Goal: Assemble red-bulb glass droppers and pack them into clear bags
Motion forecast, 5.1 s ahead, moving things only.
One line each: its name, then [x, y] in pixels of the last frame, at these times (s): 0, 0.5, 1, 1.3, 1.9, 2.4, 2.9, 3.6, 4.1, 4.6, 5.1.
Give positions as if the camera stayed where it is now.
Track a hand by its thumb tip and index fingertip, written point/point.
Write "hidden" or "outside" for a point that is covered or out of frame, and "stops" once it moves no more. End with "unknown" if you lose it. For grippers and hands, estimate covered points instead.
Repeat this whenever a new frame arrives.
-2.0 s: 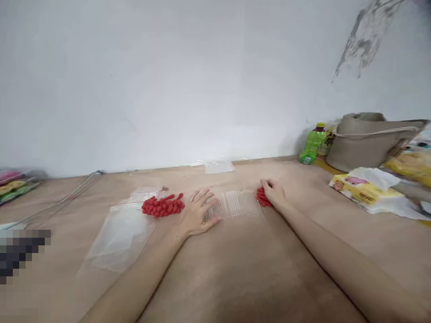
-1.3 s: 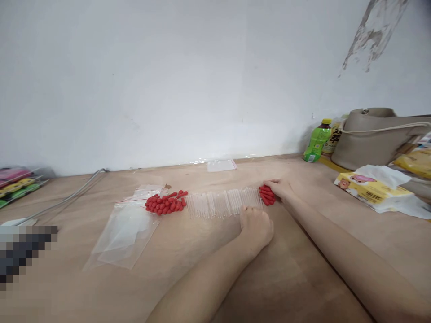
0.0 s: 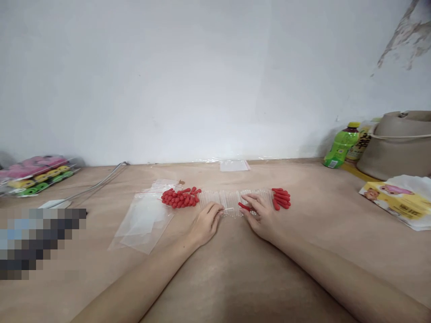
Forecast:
red rubber bulb: [244, 206] [242, 214] [241, 212] [241, 213] [242, 216] [240, 215] [243, 211] [202, 190] [203, 190] hidden hidden
clear glass dropper tube: [227, 210] [229, 214] [229, 212] [229, 212] [232, 215] [232, 215] [228, 213] [197, 200] [201, 201] hidden hidden
left hand: [221, 213]/[225, 213] [224, 214]/[228, 215] [223, 214]/[227, 214] [223, 215]/[228, 213] [223, 218]/[232, 217] [226, 219]/[234, 215] [220, 217]/[225, 213] [198, 204]/[200, 206] [204, 201]/[203, 200] [208, 195]/[205, 197] [210, 196]/[206, 195]
right hand: [245, 209]/[240, 201] [242, 216]/[237, 214] [243, 215]/[234, 212] [242, 215]/[234, 212] [242, 217]/[237, 218] [240, 219]/[236, 219] [241, 214]/[238, 210] [284, 183]/[284, 185] [282, 186]/[281, 189] [278, 190]/[280, 193] [281, 184]/[280, 188]

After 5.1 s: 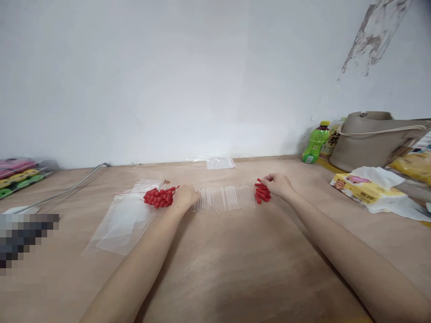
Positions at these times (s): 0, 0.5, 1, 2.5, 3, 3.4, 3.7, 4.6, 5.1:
red rubber bulb: [260, 181] [234, 189] [220, 210] [232, 212] [227, 215] [228, 216] [224, 210] [184, 188] [185, 187]
clear glass dropper tube: [199, 198] [202, 196] [210, 211] [215, 215] [213, 217] [213, 216] [209, 212] [182, 198] hidden
left hand: [196, 195]/[192, 195] [201, 197]/[200, 200] [203, 216]/[209, 214] [206, 219]/[209, 217] [205, 219]/[210, 218] [205, 220]/[210, 217] [198, 214]/[203, 211] [187, 201]/[185, 197] [194, 199]/[192, 198]
right hand: [263, 180]/[263, 184] [237, 191]/[232, 188] [223, 213]/[217, 212] [229, 214]/[227, 213] [224, 218]/[223, 217] [223, 220]/[222, 217] [223, 223]/[221, 209] [264, 180]/[264, 182] [266, 181]/[264, 184]

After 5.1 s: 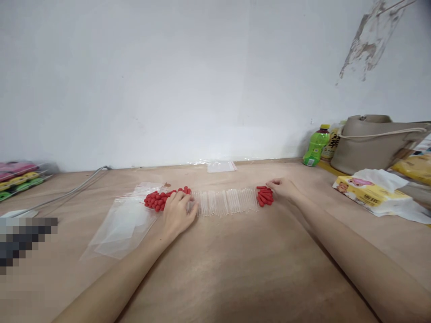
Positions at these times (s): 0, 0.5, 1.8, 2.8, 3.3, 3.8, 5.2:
red rubber bulb: hidden [262, 187] [224, 215] [226, 225] [232, 219] [230, 223] [196, 193]
clear glass dropper tube: hidden [206, 200] [212, 217] [216, 224] [218, 221] [217, 224] [195, 204]
left hand: [196, 202]/[194, 201] [206, 196]/[196, 198] [206, 221]/[208, 224] [210, 226]/[211, 231] [209, 226]/[213, 222] [210, 228]/[215, 224] [201, 202]/[200, 203]
right hand: [268, 184]/[266, 187] [261, 187]/[260, 189] [225, 221]/[220, 218] [224, 228]/[222, 228] [229, 221]/[227, 221] [226, 225]/[225, 224] [257, 194]/[257, 187]

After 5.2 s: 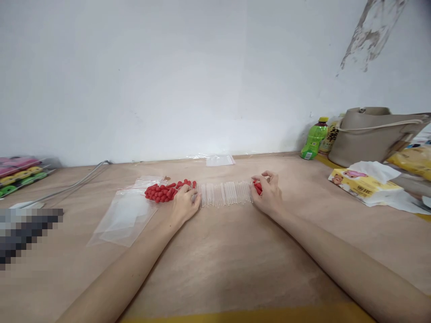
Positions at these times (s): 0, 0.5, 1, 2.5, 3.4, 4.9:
red rubber bulb: hidden [256, 178] [254, 172] [227, 211] [226, 210] [199, 178]
clear glass dropper tube: hidden [204, 193] [202, 193] [216, 212] [216, 212] [188, 190]
left hand: [199, 194]/[198, 195] [204, 188]/[198, 191] [202, 183]/[198, 188] [207, 217]/[216, 211] [208, 217]/[215, 210] [188, 197]/[189, 194]
right hand: [253, 186]/[253, 179] [257, 175]/[262, 178] [253, 168]/[256, 173] [225, 214]/[219, 212] [226, 215]/[222, 213] [254, 183]/[252, 181]

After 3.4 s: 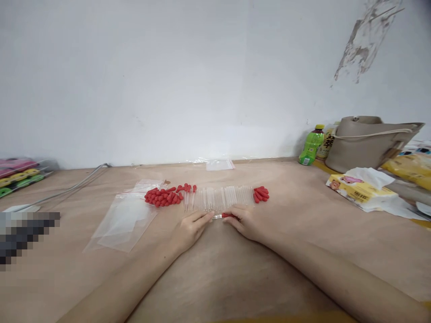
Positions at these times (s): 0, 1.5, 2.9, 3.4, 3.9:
red rubber bulb: [227, 215] [200, 183] [195, 184] stops
clear glass dropper tube: [217, 217] [189, 195] hidden hidden hidden
left hand: [209, 223]/[216, 215] [188, 202]/[190, 199] [201, 192]/[198, 194] [204, 192]/[198, 194] [201, 197]/[202, 198]
right hand: [226, 220]/[222, 218] [254, 189]/[252, 186] [265, 184]/[264, 187] unknown

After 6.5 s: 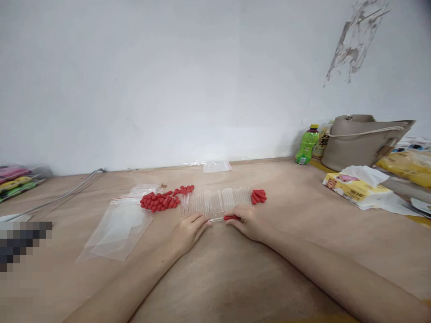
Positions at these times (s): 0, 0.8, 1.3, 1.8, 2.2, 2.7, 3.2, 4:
red rubber bulb: [230, 217] [227, 221] [199, 185] [192, 188] stops
clear glass dropper tube: [215, 220] [215, 224] [188, 196] [190, 199] hidden hidden hidden hidden
red rubber bulb: hidden hidden hidden [254, 186] [254, 186] [254, 185] [253, 180] [230, 215]
clear glass dropper tube: hidden hidden hidden hidden hidden [210, 203] [210, 202] [217, 215]
left hand: [210, 224]/[213, 220] [211, 225]/[214, 225] [185, 204]/[188, 196] [195, 202]/[196, 206] [199, 203]/[199, 204] [208, 195]/[203, 198] [208, 195]/[201, 198] [207, 220]/[215, 214]
right hand: [227, 221]/[223, 219] [224, 225]/[220, 224] [247, 195]/[246, 191] [270, 182]/[270, 183] [267, 184]/[266, 186] [258, 187]/[252, 186] [256, 183]/[253, 180] [231, 220]/[225, 216]

